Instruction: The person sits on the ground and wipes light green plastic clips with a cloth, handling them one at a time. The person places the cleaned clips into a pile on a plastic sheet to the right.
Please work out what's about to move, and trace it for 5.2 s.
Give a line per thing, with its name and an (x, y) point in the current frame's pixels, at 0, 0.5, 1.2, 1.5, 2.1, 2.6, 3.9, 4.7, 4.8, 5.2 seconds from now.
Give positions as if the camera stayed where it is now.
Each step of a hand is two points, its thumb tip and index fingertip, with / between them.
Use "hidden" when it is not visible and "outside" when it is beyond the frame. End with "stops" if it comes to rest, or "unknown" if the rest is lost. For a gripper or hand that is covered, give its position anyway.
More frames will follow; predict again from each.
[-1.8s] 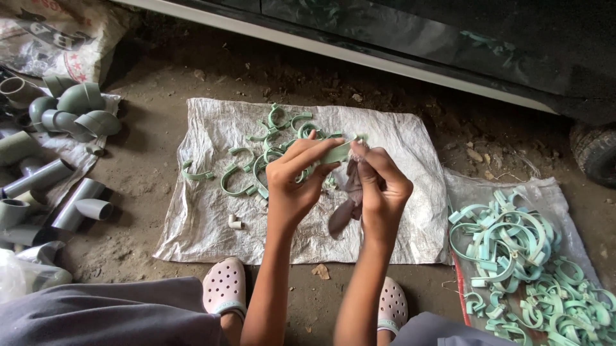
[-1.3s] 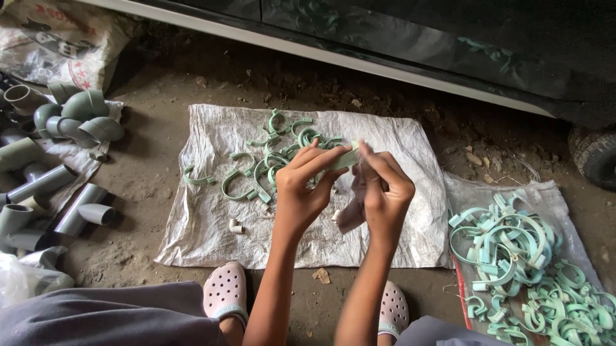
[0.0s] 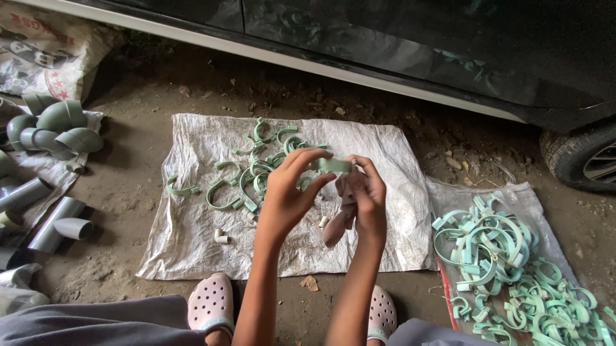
mauve wiping cloth: (344, 207) (327, 197) (334, 182) (335, 182) (335, 191) (339, 194) (331, 167) (331, 174) (332, 188) (350, 193)
light green plastic clip: (333, 165) (326, 159) (325, 164) (325, 163) (327, 162) (331, 151) (335, 151) (339, 150) (332, 156) (335, 158)
left hand: (334, 176)/(332, 155) (321, 165)/(321, 153) (324, 166)/(324, 157) (323, 166)/(324, 155) (325, 170)/(325, 161) (321, 160)/(300, 133) (319, 171)/(328, 163) (315, 165)/(320, 154) (316, 165)/(323, 157) (330, 171)/(331, 157)
right hand: (354, 170)/(346, 162) (345, 156)/(340, 154) (340, 160)/(335, 163) (338, 161)/(335, 163) (331, 166)/(330, 169) (355, 157)/(354, 154) (338, 156)/(343, 155) (338, 155)/(347, 152) (339, 156)/(347, 160) (361, 156)/(368, 158)

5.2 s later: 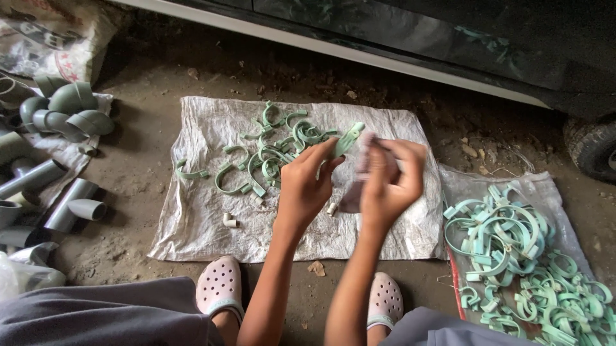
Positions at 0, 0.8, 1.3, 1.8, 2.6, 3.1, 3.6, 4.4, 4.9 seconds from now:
mauve wiping cloth: (360, 180) (372, 179) (369, 182) (358, 184) (361, 183) (370, 193) (359, 192) (354, 197) (351, 197)
light green plastic clip: (346, 142) (350, 147) (349, 152) (338, 149) (340, 154) (344, 157) (338, 164) (326, 168) (329, 169)
left hand: (340, 156)/(340, 142) (344, 161)/(350, 144) (344, 163)/(351, 150) (334, 160)/(339, 145) (340, 161)/(347, 149) (336, 163)/(346, 158) (333, 171)/(343, 160) (323, 171)/(335, 165) (325, 174)/(337, 166)
right hand: (373, 141)/(380, 142) (408, 143)/(412, 141) (369, 146)/(371, 148) (356, 144)/(358, 150) (362, 144)/(363, 148) (379, 148)/(378, 145) (351, 162)/(356, 150) (339, 178)/(342, 159) (346, 168)/(342, 162)

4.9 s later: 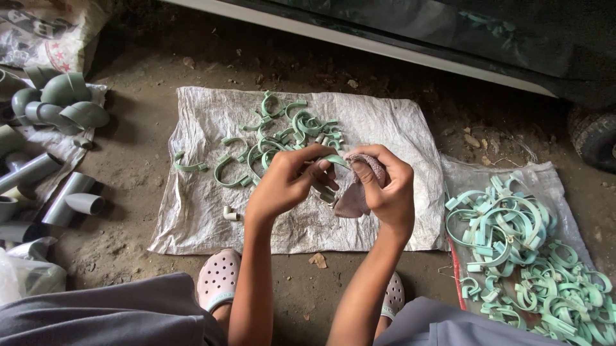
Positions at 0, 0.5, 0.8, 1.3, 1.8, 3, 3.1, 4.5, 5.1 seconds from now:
mauve wiping cloth: (358, 190) (361, 187) (377, 180) (388, 201) (385, 205) (368, 203) (372, 199) (368, 193) (396, 191)
light green plastic clip: (335, 161) (330, 157) (345, 153) (346, 156) (355, 151) (356, 148) (358, 149) (346, 150) (340, 161)
left hand: (330, 166)/(343, 158) (325, 164)/(336, 153) (331, 159)/(341, 147) (329, 161)/(339, 152) (359, 174)/(375, 175) (358, 166)/(378, 172) (359, 166)/(378, 170) (349, 160)/(364, 166) (307, 152)/(324, 141)
right hand: (353, 159)/(349, 153) (366, 149)/(366, 144) (397, 142)/(391, 136) (397, 172)/(388, 173) (422, 155)/(410, 136) (402, 150)/(387, 135) (402, 153)/(389, 146) (398, 151)/(381, 156) (439, 145)/(421, 139)

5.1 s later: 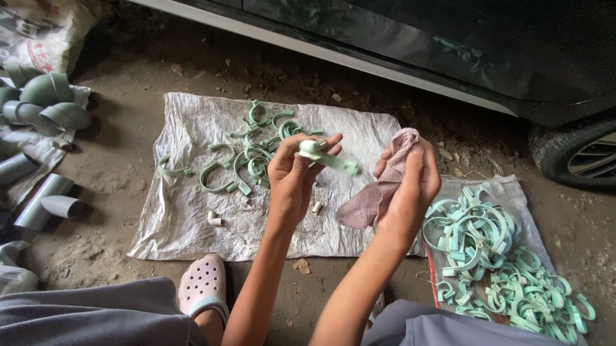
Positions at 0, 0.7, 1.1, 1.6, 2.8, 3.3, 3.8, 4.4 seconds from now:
mauve wiping cloth: (379, 187) (369, 184) (354, 181) (356, 153) (368, 139) (357, 155) (349, 180) (348, 193)
light green plastic clip: (329, 160) (343, 172) (336, 185) (357, 157) hidden hidden hidden hidden
light green plastic clip: hidden hidden hidden hidden (327, 124) (351, 121) (346, 130) (353, 135)
left hand: (300, 150)/(315, 142) (337, 157)/(355, 161) (337, 156)/(352, 169) (344, 170)/(349, 186) (318, 140)/(321, 143) (333, 149)/(336, 147) (325, 156)/(330, 155) (330, 162)/(334, 160)
right hand: (416, 146)/(400, 142) (369, 160)/(368, 156) (350, 170)/(347, 161) (356, 148)/(358, 139) (363, 131)/(363, 121) (341, 135)/(340, 138) (327, 149)/(330, 151) (328, 156)/(334, 154)

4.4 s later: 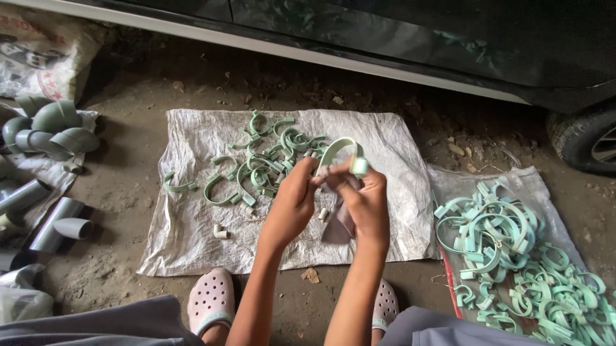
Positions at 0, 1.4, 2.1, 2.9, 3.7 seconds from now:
mauve wiping cloth: (339, 211) (344, 199) (332, 189) hidden (276, 217)
light green plastic clip: (342, 149) (356, 149) (341, 142) (289, 148) (274, 158)
left hand: (320, 178)/(325, 176) (336, 184)/(335, 185) (319, 173)/(331, 164) (271, 162)/(282, 150) (266, 162)/(269, 146)
right hand: (315, 174)/(322, 172) (345, 157)/(347, 155) (332, 161)/(322, 154) (284, 165)/(283, 165) (272, 176)/(279, 188)

